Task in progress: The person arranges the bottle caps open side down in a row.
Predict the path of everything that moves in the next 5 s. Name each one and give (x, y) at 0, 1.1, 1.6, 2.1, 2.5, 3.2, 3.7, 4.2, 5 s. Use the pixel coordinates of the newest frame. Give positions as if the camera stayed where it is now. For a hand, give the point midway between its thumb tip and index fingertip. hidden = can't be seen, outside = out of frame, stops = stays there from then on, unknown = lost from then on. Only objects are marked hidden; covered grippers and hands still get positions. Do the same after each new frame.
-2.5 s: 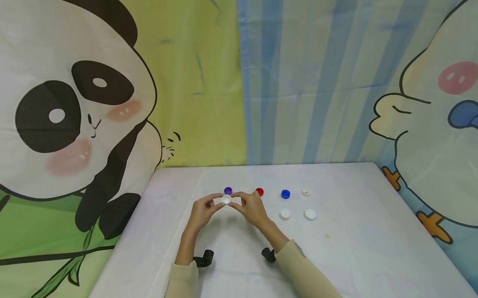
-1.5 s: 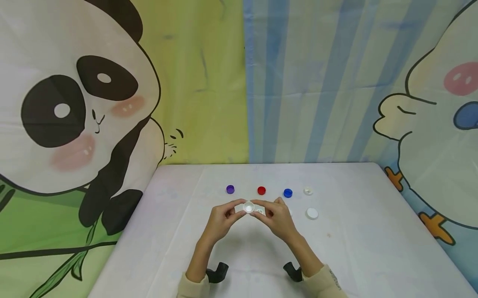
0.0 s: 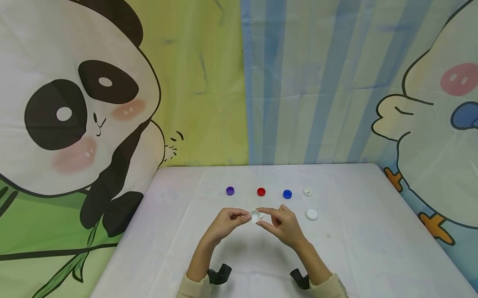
white bottle cap with blue logo: (255, 216) (260, 214) (261, 216) (261, 216) (261, 213) (254, 212) (234, 205) (232, 209) (231, 211)
left hand: (250, 219) (254, 217) (255, 219) (256, 218) (255, 216) (248, 214) (230, 208) (228, 211) (227, 214)
right hand: (257, 220) (263, 215) (263, 217) (263, 217) (264, 215) (255, 215) (234, 208) (231, 211) (232, 214)

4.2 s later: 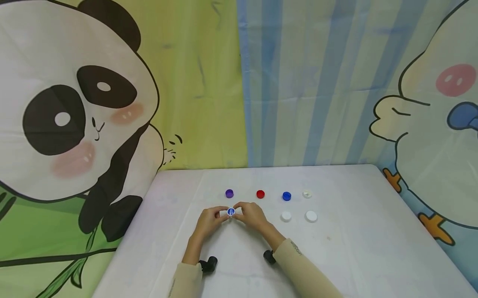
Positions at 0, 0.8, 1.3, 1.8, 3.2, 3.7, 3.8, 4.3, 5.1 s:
purple bottle cap: (229, 194) (229, 194) (229, 194) (229, 194) (231, 186) (240, 188) (243, 193) (251, 208) (256, 218)
left hand: (227, 214) (227, 216) (226, 216) (223, 189) (227, 188) (236, 191) (238, 195) (246, 212) (250, 218)
right hand: (231, 214) (231, 216) (232, 213) (233, 193) (232, 188) (241, 191) (243, 195) (252, 211) (258, 220)

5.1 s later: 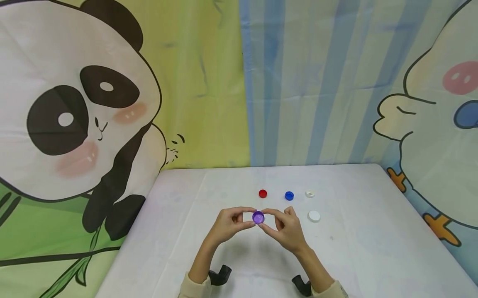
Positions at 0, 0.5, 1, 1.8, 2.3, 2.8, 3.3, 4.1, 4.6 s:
purple bottle cap: (258, 218) (258, 220) (259, 220) (262, 216) (261, 218) (261, 219) (262, 217) (243, 220) (228, 228)
left hand: (252, 218) (251, 222) (253, 223) (256, 219) (256, 220) (257, 220) (255, 220) (238, 223) (225, 231)
right hand: (260, 220) (260, 224) (260, 223) (265, 216) (263, 218) (264, 218) (264, 220) (243, 223) (228, 231)

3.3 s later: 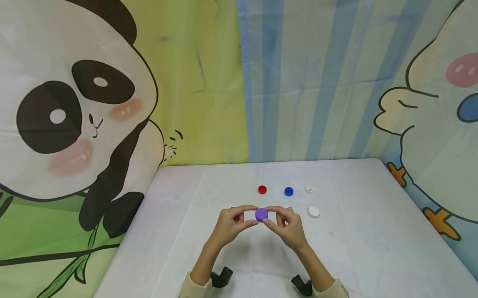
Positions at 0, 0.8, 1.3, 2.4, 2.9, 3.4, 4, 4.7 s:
purple bottle cap: (261, 214) (242, 217) (228, 225) (230, 231) stops
left hand: (255, 218) (237, 220) (224, 228) (217, 229) (248, 187) (258, 190) stops
right hand: (263, 217) (242, 220) (228, 228) (236, 223) (264, 186) (264, 190) (264, 188) (267, 191)

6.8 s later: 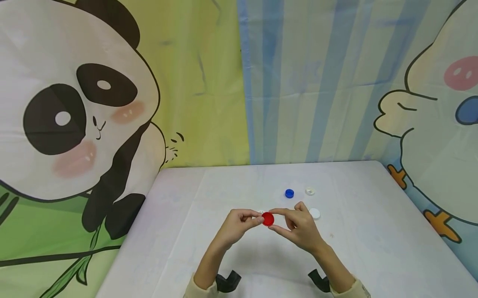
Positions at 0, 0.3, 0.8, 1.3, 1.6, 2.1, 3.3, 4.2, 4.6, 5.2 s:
red bottle cap: (267, 219) (266, 217) (270, 219) (270, 220) (270, 221) (272, 218) (261, 225) (260, 235) stops
left hand: (262, 221) (261, 218) (265, 222) (265, 223) (266, 224) (265, 221) (258, 227) (256, 236) (257, 236) (267, 208)
right hand: (269, 222) (269, 221) (272, 219) (272, 222) (273, 222) (274, 221) (263, 228) (260, 238) (262, 237) (286, 205)

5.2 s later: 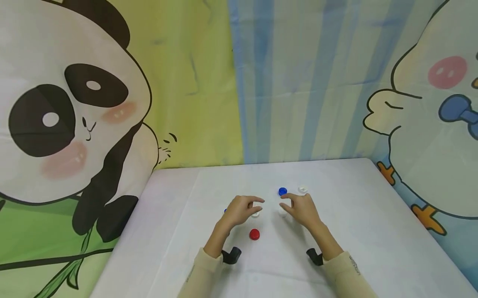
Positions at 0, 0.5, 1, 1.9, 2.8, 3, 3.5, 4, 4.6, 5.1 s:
blue bottle cap: (282, 191) (282, 191) (282, 192) (280, 185) (273, 201) (273, 203) (270, 207) stops
left hand: (261, 207) (278, 189) (276, 193) (277, 186) (268, 203) (267, 206) (264, 205) (264, 210) (264, 207) (266, 211)
right hand: (279, 203) (287, 190) (285, 193) (283, 188) (276, 203) (275, 207) (273, 210) (272, 211) (273, 210) (275, 207)

